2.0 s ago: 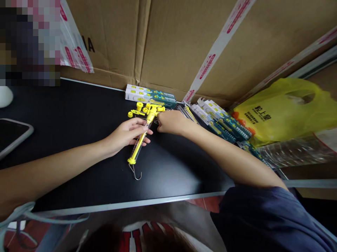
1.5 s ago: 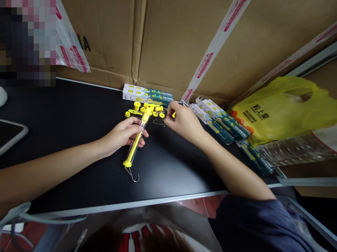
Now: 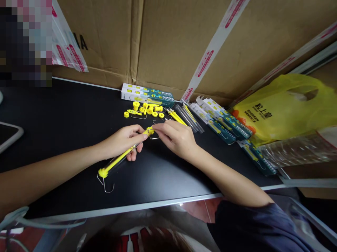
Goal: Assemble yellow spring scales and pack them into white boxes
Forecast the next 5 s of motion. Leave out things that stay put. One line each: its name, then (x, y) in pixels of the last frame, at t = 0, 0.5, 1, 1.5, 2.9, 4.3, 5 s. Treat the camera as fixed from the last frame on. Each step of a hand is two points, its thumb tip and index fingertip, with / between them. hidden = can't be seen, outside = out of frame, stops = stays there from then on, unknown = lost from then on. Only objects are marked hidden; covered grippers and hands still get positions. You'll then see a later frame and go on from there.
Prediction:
yellow spring scale with clear tube: (125, 153) (125, 154) (124, 153) (127, 157) (127, 154) (136, 151) (153, 132)
small metal hanging ring: (153, 128) (153, 129) (153, 129) (153, 138) (157, 123) hidden (162, 125)
left hand: (149, 136)/(145, 139) (150, 136)/(145, 139) (151, 134)/(145, 138) (153, 133)/(144, 137) (146, 124)/(145, 137) (155, 141)/(152, 135) (150, 131)/(147, 129)
right hand: (157, 130)/(152, 129) (158, 130)/(152, 130) (156, 132)/(150, 131) (151, 138)/(146, 137) (151, 129)/(154, 135) (162, 121)/(164, 128) (165, 115)/(158, 113)

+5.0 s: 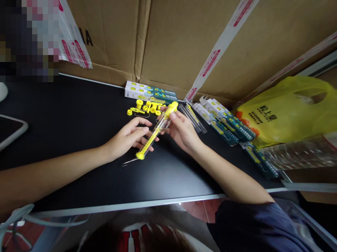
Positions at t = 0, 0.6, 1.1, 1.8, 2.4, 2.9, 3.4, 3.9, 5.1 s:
yellow spring scale with clear tube: (157, 131) (168, 121) (173, 118) (176, 117) (179, 115) (158, 117) (152, 112) (152, 113) (161, 117)
small metal hanging ring: (166, 124) (177, 114) (183, 112) (187, 111) (192, 108) (172, 118) hidden hidden hidden
long white and teal box: (230, 118) (230, 118) (230, 118) (230, 118) (230, 118) (230, 118) (230, 118) (241, 121) (181, 142)
left hand: (154, 129)/(150, 128) (158, 143)/(159, 129) (156, 148)/(159, 130) (156, 148)/(159, 134) (157, 150)/(159, 136) (147, 124)/(146, 120) (141, 118)/(141, 114) (141, 118)/(141, 114) (150, 139)/(152, 120)
right hand: (169, 113)/(162, 111) (182, 102)/(168, 104) (192, 94)/(177, 99) (197, 92)/(180, 98) (200, 92)/(185, 97) (180, 106)/(178, 110) (210, 107)/(216, 102) (210, 109)/(218, 106) (151, 148)/(152, 135)

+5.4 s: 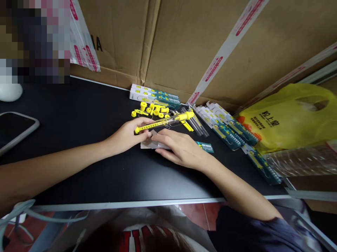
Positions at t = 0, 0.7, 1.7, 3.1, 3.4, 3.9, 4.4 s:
yellow spring scale with clear tube: (164, 122) (168, 125) (168, 119) (158, 124) (159, 126) (153, 138) (157, 134)
long white and teal box: (183, 143) (184, 145) (190, 135) (211, 128) (205, 129) (187, 140) (189, 142)
left hand: (152, 134)/(155, 124) (159, 150)/(161, 130) (154, 129)/(157, 121) (147, 127)/(150, 123) (148, 128)/(150, 128) (151, 143)/(151, 132) (147, 133)/(153, 121)
right hand: (157, 151)/(150, 141) (152, 158)/(157, 137) (165, 137)/(167, 127) (178, 131)/(175, 119) (175, 134)/(171, 122) (160, 148)/(160, 135) (162, 140)/(159, 133)

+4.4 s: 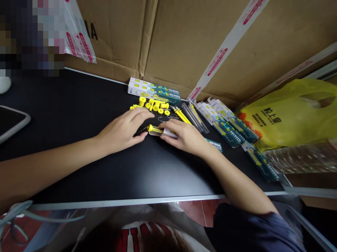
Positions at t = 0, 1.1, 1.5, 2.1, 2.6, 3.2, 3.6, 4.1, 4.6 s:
long white and teal box: (191, 139) (191, 137) (189, 138) (185, 143) (184, 145) (182, 138) stops
left hand: (146, 130)/(153, 117) (148, 127)/(147, 131) (151, 128)/(149, 132) (154, 136)/(154, 139) (152, 141)/(155, 146) (150, 136)/(156, 131) (153, 141)/(153, 133) (149, 133)/(150, 130) (148, 133)/(149, 129)
right hand: (162, 137)/(158, 129) (167, 138)/(161, 127) (160, 143)/(163, 127) (156, 152)/(158, 134) (151, 154)/(152, 136) (158, 140)/(157, 129) stops

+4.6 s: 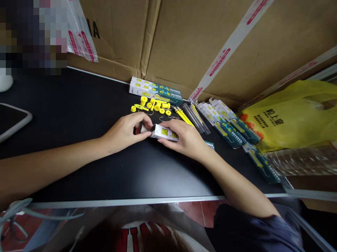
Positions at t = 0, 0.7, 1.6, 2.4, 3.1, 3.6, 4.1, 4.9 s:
long white and teal box: (183, 139) (183, 140) (183, 143) (183, 141) (181, 143) (163, 118) (155, 111) (155, 100)
left hand: (150, 133)/(150, 129) (153, 132)/(149, 123) (152, 134)/(142, 140) (148, 139)/(147, 138) (153, 143)/(149, 135) (142, 114)/(145, 102) (142, 105)/(138, 87) (130, 90)/(122, 76)
right hand: (159, 141)/(158, 129) (160, 140)/(153, 128) (157, 144)/(154, 133) (158, 143)/(157, 131) (155, 146)/(152, 133) (173, 138)/(174, 124) (169, 132)/(172, 124) (178, 115)/(183, 108)

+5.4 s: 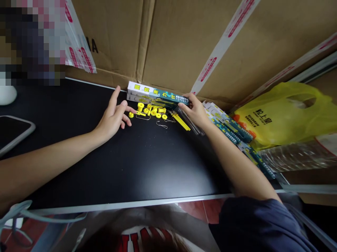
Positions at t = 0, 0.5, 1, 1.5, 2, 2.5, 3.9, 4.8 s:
long white and teal box: (159, 94) (154, 88) stops
yellow scale strip with spring: (181, 122) (181, 122) (181, 122) (181, 122) (181, 122) (180, 118) (152, 131) (149, 128)
left hand: (128, 101)/(119, 86) (132, 103)/(129, 94) (131, 105)/(134, 101) (140, 123)/(142, 128) (143, 129)/(145, 130) (142, 130)/(144, 129) (145, 132)/(149, 127) (142, 131)/(145, 127)
right hand: (179, 104)/(180, 99) (177, 91)/(178, 87) (164, 112)/(162, 111) (177, 118)/(176, 118) (185, 117)/(184, 119) (182, 121)/(182, 122) (155, 134)/(157, 136) (164, 118)/(166, 118)

